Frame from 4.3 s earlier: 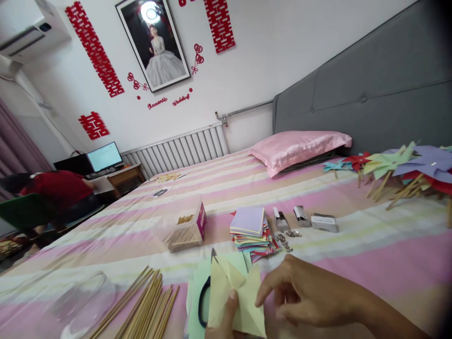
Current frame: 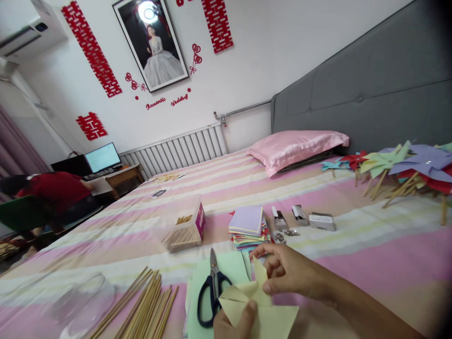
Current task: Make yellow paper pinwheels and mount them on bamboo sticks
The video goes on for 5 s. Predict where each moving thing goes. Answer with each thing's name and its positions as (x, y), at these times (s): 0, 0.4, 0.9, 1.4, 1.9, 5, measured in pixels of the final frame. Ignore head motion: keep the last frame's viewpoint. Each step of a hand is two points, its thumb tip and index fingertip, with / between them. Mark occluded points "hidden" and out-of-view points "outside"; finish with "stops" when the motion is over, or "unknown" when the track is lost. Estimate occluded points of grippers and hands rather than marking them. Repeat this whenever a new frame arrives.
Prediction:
yellow paper pinwheel: (257, 305) (244, 301) (229, 297) (228, 298) (230, 296) (266, 306)
right hand: (267, 295)/(251, 260) (258, 266)/(253, 247) (271, 331)/(238, 320) (251, 319)/(240, 320) (245, 296)/(245, 301) (273, 309)/(248, 260)

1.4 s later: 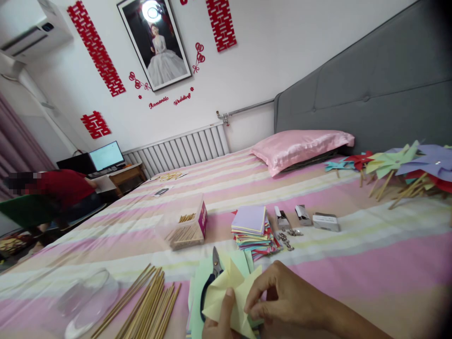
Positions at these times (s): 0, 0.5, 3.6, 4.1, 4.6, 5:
yellow paper pinwheel: (232, 296) (233, 293) (269, 304) (261, 298) (251, 294) (236, 297)
right hand: (255, 316)/(244, 317) (249, 293)/(248, 298) (277, 307)/(252, 258) (263, 297)/(248, 247) (255, 280)/(248, 244) (284, 329)/(255, 320)

